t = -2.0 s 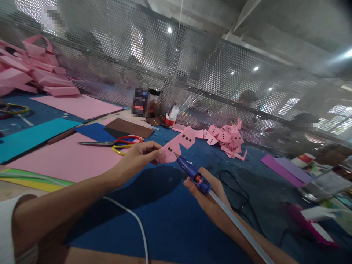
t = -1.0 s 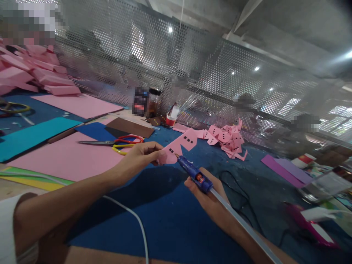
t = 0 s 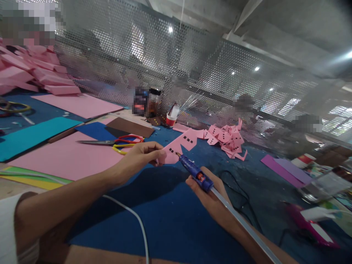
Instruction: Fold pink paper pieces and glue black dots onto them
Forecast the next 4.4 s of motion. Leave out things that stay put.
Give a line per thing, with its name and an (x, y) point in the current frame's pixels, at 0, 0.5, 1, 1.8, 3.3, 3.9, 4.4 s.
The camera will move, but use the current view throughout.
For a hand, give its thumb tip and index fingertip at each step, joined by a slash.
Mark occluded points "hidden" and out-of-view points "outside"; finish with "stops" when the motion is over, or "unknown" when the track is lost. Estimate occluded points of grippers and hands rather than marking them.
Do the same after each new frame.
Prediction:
blue hot glue gun: (197, 175) (197, 175) (194, 177) (193, 179) (192, 181) stops
right hand: (189, 180)/(194, 184) (189, 181)/(193, 184) (188, 182)/(192, 185) (194, 185)/(192, 181) (197, 190)/(192, 184) (193, 188)/(191, 184) (193, 187)/(191, 184)

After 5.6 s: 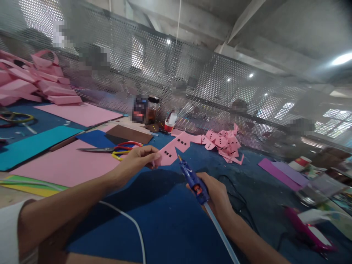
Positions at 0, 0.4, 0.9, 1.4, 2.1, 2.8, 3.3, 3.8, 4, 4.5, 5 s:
pink paper glasses with black dots: (173, 147) (175, 146) (181, 151) (183, 156) (177, 170) (193, 158) (183, 162) (179, 168) (180, 169) (182, 159) (182, 161)
blue hot glue gun: (194, 183) (197, 168) (193, 175) (194, 177) stops
left hand: (163, 154)/(160, 161) (162, 153)/(160, 158) (165, 157)/(165, 160) (167, 161)/(166, 164) (168, 163)/(168, 167) (163, 154)/(164, 157) (163, 154)/(166, 155) (164, 163)/(170, 161) (167, 163)/(168, 166) (164, 156)/(163, 161) (165, 157)/(162, 163)
right hand: (195, 186)/(193, 180) (203, 178)/(203, 170) (198, 183)/(199, 173) (205, 172)/(205, 169) (186, 158)/(186, 158) (203, 149)/(201, 152) (193, 155)/(191, 157) (187, 160)/(187, 164) (186, 161)/(186, 166) (198, 150)/(193, 148) (197, 152)/(193, 152)

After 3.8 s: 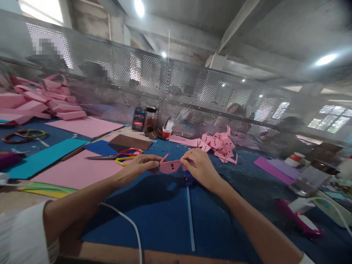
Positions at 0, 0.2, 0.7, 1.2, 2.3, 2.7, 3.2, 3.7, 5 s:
pink paper glasses with black dots: (174, 166) (175, 167) (176, 158) (176, 160) (215, 132) (215, 136) (216, 138) stops
blue hot glue gun: (189, 180) (189, 180) (189, 180) (189, 180) (189, 180) (189, 180) (189, 180) (192, 177) (205, 162)
left hand: (162, 164)/(167, 162) (164, 163)/(165, 167) (161, 158)/(161, 163) (162, 158)/(160, 164) (162, 156)/(162, 161) (161, 158)/(163, 163) (162, 158)/(163, 163) (160, 159)/(162, 163) (159, 162)/(159, 163)
right hand: (182, 160)/(182, 164) (181, 161)/(181, 165) (191, 151)/(187, 149) (190, 152)/(187, 153) (225, 128)/(228, 127) (224, 132)/(227, 129) (224, 131)/(225, 128) (204, 177)/(204, 177) (211, 168)/(208, 169)

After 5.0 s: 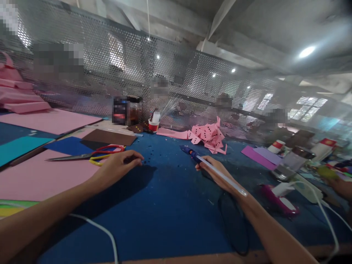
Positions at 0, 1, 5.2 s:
pink square paper sheet: (45, 176) (45, 176) outside
left hand: (143, 159)/(143, 160) (143, 158)/(144, 160) (4, 104)/outside
right hand: (200, 162)/(198, 162) (208, 159)/(200, 164) unknown

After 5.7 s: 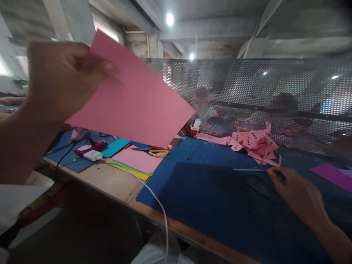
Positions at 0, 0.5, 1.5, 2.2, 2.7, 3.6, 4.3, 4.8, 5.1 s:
pink square paper sheet: (163, 133) (225, 134) (200, 181) (200, 183) (193, 176) (194, 170) (190, 169) stops
right hand: (271, 172)/(271, 172) (261, 168)/(255, 170) (251, 199)/(241, 193) (243, 213)/(237, 210) (217, 202)/(219, 206) (233, 184)/(235, 189) (234, 187)/(229, 184) stops

